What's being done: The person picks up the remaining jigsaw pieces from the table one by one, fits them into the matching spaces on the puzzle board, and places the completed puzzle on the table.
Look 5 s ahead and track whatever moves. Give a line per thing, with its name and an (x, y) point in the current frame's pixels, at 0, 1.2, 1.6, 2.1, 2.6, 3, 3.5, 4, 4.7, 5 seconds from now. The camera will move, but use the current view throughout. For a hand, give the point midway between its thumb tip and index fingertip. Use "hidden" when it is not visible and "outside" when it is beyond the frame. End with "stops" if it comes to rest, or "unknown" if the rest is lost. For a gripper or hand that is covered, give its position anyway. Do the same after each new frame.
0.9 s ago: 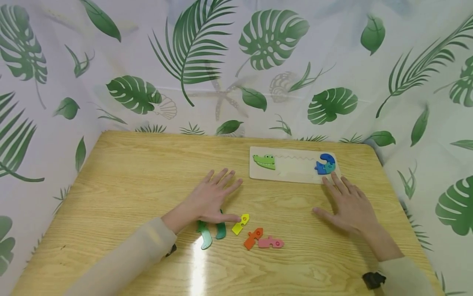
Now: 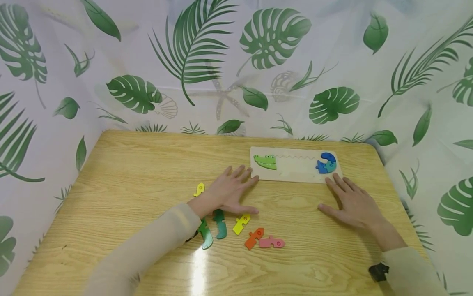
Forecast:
wooden crocodile puzzle board: (295, 165) (288, 165) (281, 165) (272, 165) (264, 165) (258, 165) (251, 166) (247, 166) stops
left hand: (264, 189) (257, 188) (251, 188) (243, 188) (236, 188) (230, 188) (224, 189) (220, 189) stops
right hand: (324, 188) (316, 188) (308, 188) (301, 188) (295, 188) (289, 189) (283, 189) (279, 188) stops

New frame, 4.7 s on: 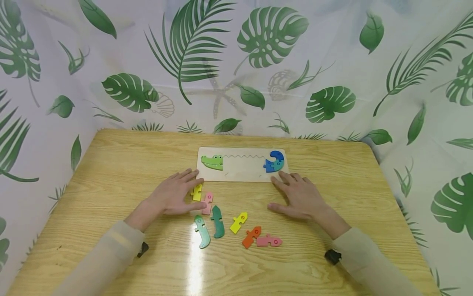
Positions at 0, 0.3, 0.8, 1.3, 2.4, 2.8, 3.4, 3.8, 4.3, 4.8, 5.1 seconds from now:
right hand: (275, 187) (275, 187) (283, 178) (287, 170) (285, 165) (285, 165) unknown

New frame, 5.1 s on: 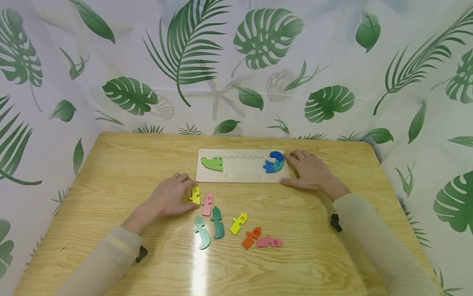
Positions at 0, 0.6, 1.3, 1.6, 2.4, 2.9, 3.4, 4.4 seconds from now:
yellow jigsaw piece: (196, 195) (199, 190) (207, 182) (210, 178) (215, 170) (218, 168) (220, 166) (224, 163)
left hand: (209, 192) (212, 187) (219, 179) (222, 176) (226, 169) (229, 167) (231, 165) (235, 162)

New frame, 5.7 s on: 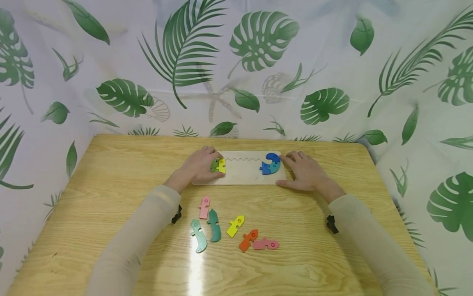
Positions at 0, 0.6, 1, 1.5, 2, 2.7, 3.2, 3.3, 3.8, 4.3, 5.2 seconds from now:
left hand: (233, 165) (232, 164) (231, 164) (232, 164) (232, 166) (228, 177) (220, 190) (219, 193) (212, 207) (212, 221) (208, 226)

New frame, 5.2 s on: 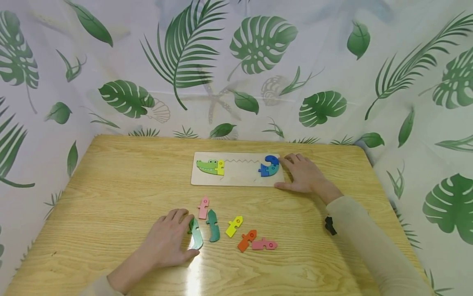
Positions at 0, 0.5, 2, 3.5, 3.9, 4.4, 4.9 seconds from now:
green jigsaw piece: (195, 234) (194, 231) (193, 205) (207, 185) (212, 182) (216, 176) (222, 173)
left hand: (207, 226) (205, 224) (204, 200) (217, 181) (221, 178) (225, 172) (232, 170)

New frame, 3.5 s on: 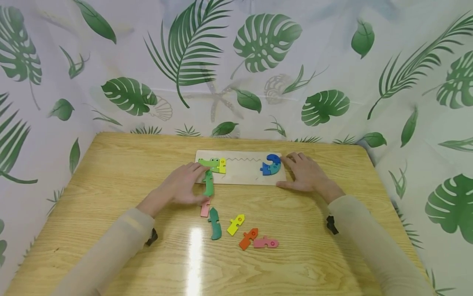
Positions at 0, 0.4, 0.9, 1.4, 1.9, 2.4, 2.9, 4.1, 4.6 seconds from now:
green jigsaw piece: (209, 183) (214, 180) (218, 174) (224, 171) (227, 170) stops
left hand: (219, 179) (223, 176) (227, 171) (233, 169) (235, 167) stops

